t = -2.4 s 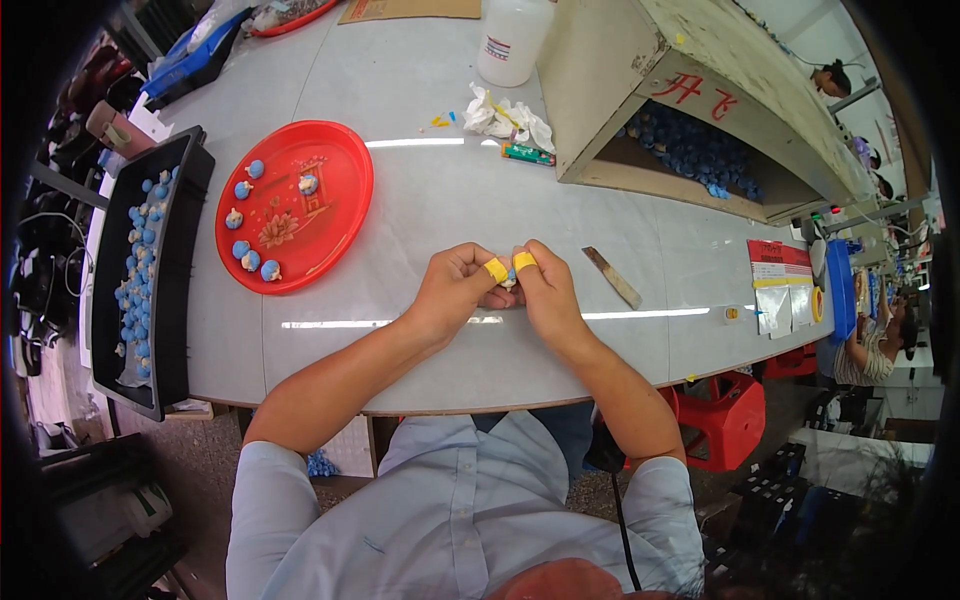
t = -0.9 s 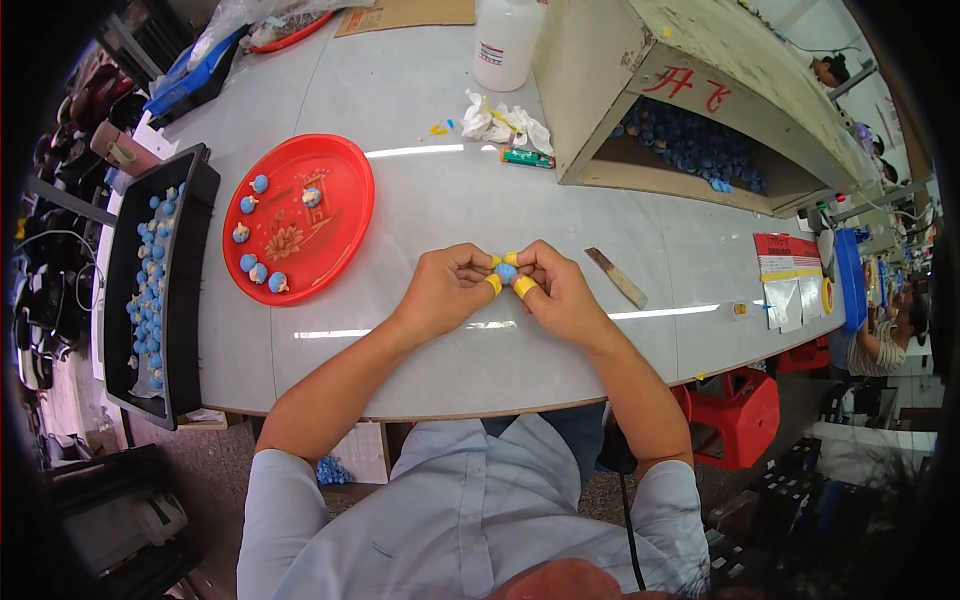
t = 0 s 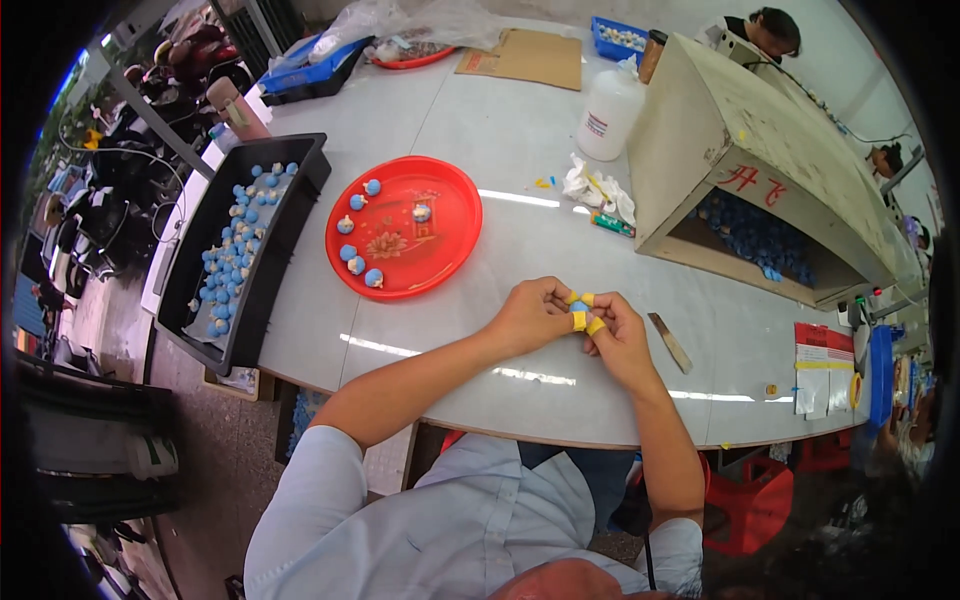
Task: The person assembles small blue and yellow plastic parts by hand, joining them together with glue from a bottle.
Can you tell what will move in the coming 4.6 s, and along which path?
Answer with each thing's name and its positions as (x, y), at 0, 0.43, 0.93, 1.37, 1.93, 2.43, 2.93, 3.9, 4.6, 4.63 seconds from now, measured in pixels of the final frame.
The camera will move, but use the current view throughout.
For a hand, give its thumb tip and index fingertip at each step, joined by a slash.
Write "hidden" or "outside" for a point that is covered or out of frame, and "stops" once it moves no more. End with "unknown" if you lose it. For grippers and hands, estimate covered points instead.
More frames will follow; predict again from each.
blue-haired toy head: (579, 309) (380, 230) (373, 239) stops
blue-haired toy head: hidden hidden hidden (591, 325) (559, 330) (565, 351) (567, 359) (564, 349) stops
small glue bottle with blue nozzle: (775, 391) (775, 391) (775, 391) (775, 391) (759, 379) (618, 372) (613, 382) (592, 391) stops
left hand: (569, 314)/(563, 304) (392, 239)/(379, 201) (449, 248)/(440, 221) (594, 325)/(596, 311) (564, 339)/(568, 319) (565, 355)/(572, 338) (564, 368)/(570, 353) (561, 351)/(567, 341) stops
right hand: (583, 316)/(577, 302) (682, 253)/(684, 242) (660, 225)/(672, 209) (593, 343)/(611, 306) (755, 364)/(772, 373) (607, 371)/(621, 353) (600, 379)/(613, 363) (580, 385)/(597, 374) stops

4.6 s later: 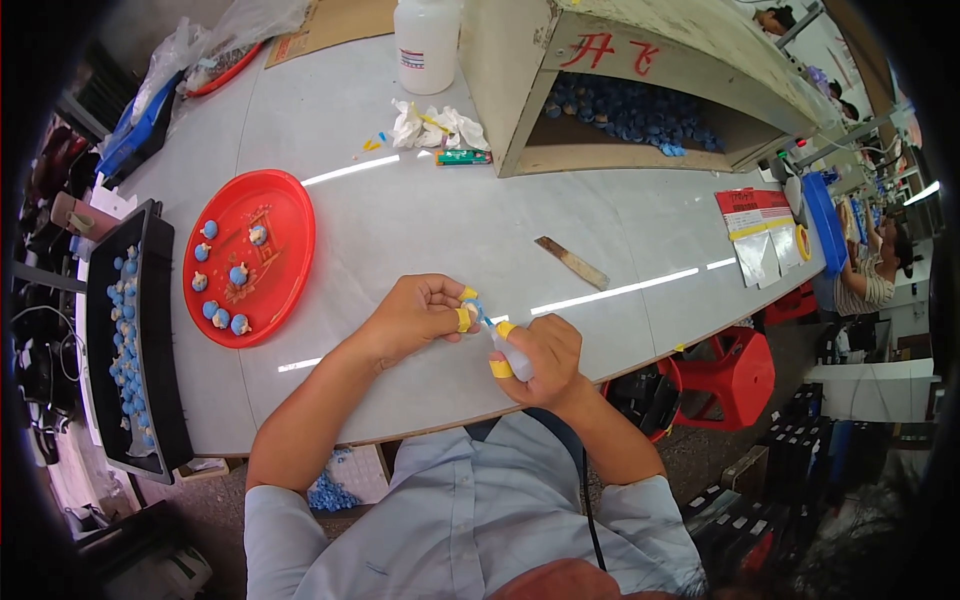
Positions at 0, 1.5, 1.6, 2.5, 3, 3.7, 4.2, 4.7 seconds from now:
blue-haired toy head: (471, 312) (459, 295) (459, 294) (462, 270) (470, 274) (474, 280) (476, 280) (465, 289)
small glue bottle with blue nozzle: (511, 352) (723, 279) stops
left hand: (470, 315)/(473, 300) (463, 295)/(457, 280) (463, 295)/(457, 281) (452, 266)/(452, 261) (457, 271)/(466, 264) (466, 278)/(469, 273) (464, 275)/(469, 266) (452, 273)/(461, 286)
right hand: (500, 349)/(512, 336) (610, 143)/(619, 124) (610, 143)/(620, 123) (479, 273)/(473, 249) (487, 281)/(484, 256) (493, 284)/(488, 263) (487, 285)/(484, 268) (471, 267)/(476, 290)

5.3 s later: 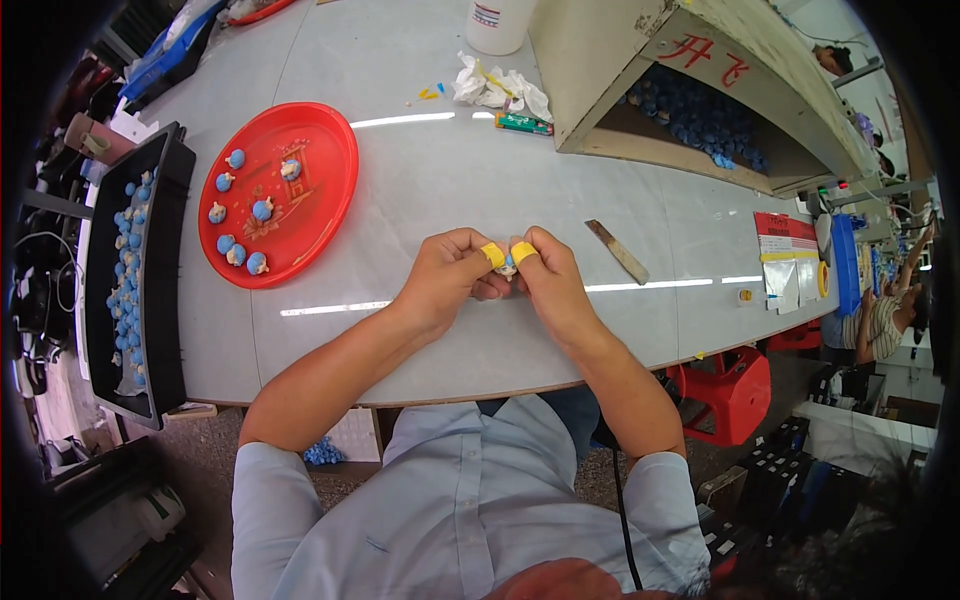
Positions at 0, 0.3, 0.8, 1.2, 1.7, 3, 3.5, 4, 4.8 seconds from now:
blue-haired toy head: (507, 265) (508, 265) (508, 236) (516, 251) (513, 257) stops
small blue plastic hair piece: (509, 261) (509, 259) (510, 233) (518, 250) (513, 256) stops
left hand: (500, 247)/(502, 256) (499, 249)/(502, 256) (498, 229)/(499, 228) (505, 253)/(508, 239) (505, 261)/(504, 254) (499, 270)/(499, 261) stops
right hand: (516, 242)/(526, 266) (517, 241)/(526, 265) (527, 238)/(523, 235) (530, 251)/(525, 240) (525, 261)/(525, 252) (524, 268)/(525, 259) (523, 267)/(522, 257) (524, 262)/(518, 245) (524, 265)/(522, 257)

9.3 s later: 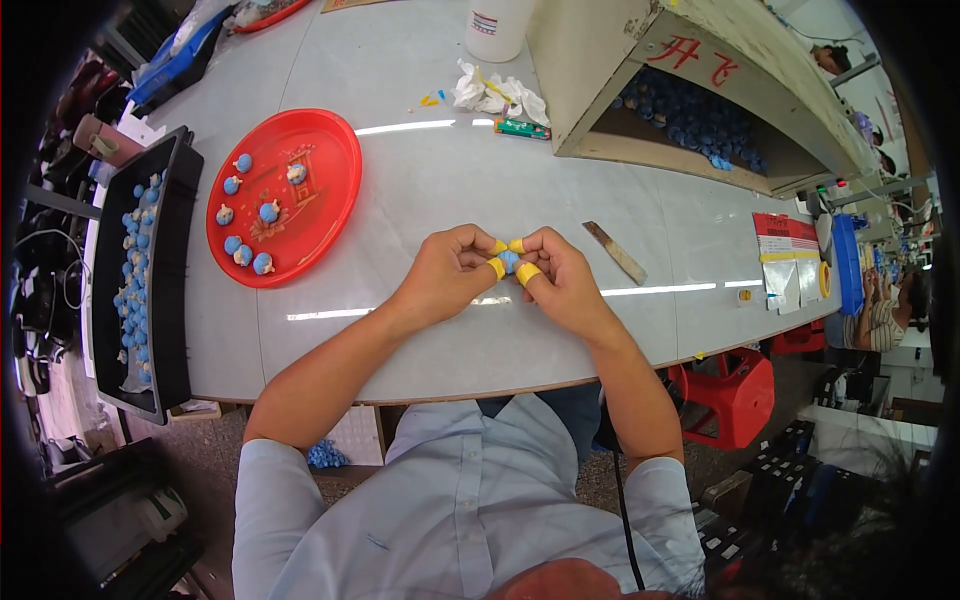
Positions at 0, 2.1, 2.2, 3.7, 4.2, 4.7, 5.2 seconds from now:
blue-haired toy head: (509, 262) (510, 263) (510, 262) (434, 209) (352, 218) (274, 230) (274, 230)
blue-haired toy head: hidden hidden hidden hidden hidden (540, 226) (483, 239)
small blue plastic hair piece: (509, 261) (510, 261) (510, 261) hidden hidden (273, 228) (273, 228)
left hand: (498, 265)/(498, 255) (499, 265)/(498, 258) (499, 266)/(498, 258) (447, 211)/(431, 186) (309, 202)/(286, 163) (504, 230)/(496, 216) (495, 237)/(493, 226)
right hand: (523, 268)/(519, 255) (522, 268)/(521, 257) (522, 268)/(521, 257) (557, 238)/(554, 220) (651, 135)/(659, 114) (542, 235)/(560, 191) (722, 291)/(757, 302)

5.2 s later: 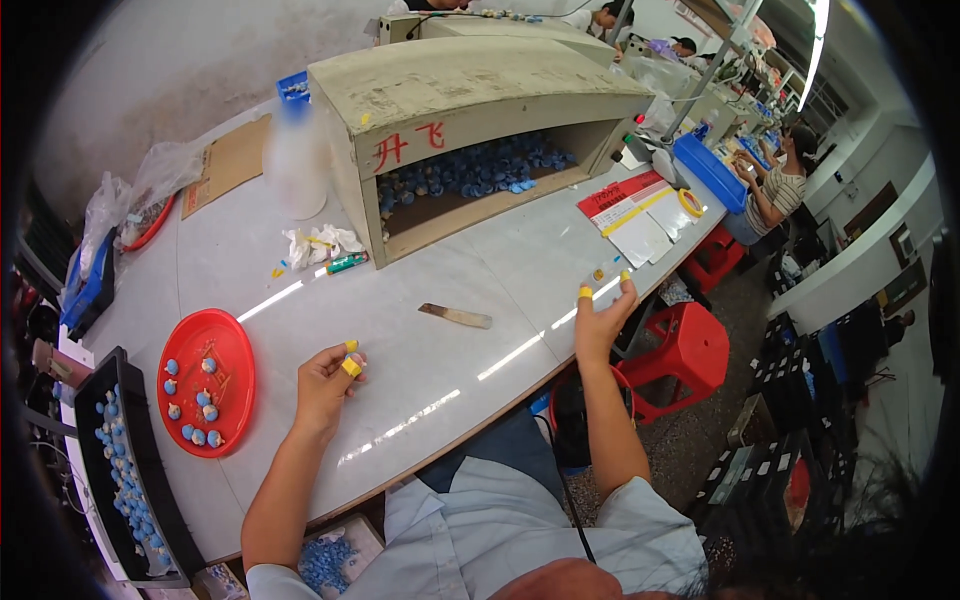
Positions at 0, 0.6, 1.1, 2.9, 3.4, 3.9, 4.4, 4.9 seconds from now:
blue-haired toy head: (355, 361) (380, 371) (383, 382) (376, 386) (377, 385) (377, 384) (378, 379) (361, 377)
small glue bottle with blue nozzle: (603, 270) (474, 317) (427, 385) (412, 405) (415, 405) (418, 399) (502, 329) (620, 271)
left hand: (361, 356)/(360, 348) (382, 370)/(379, 354) (386, 385)/(385, 372) (378, 383)/(378, 377) (378, 383)/(379, 377) (378, 382)/(379, 377) (372, 374)/(374, 370) (364, 374)/(361, 367)
right hand: (580, 288)/(616, 275) (471, 320)/(474, 301) (421, 387)/(419, 366) (404, 404)/(407, 388) (406, 404)/(408, 388) (409, 397)/(409, 380) (487, 335)/(496, 314) (612, 269)/(632, 262)

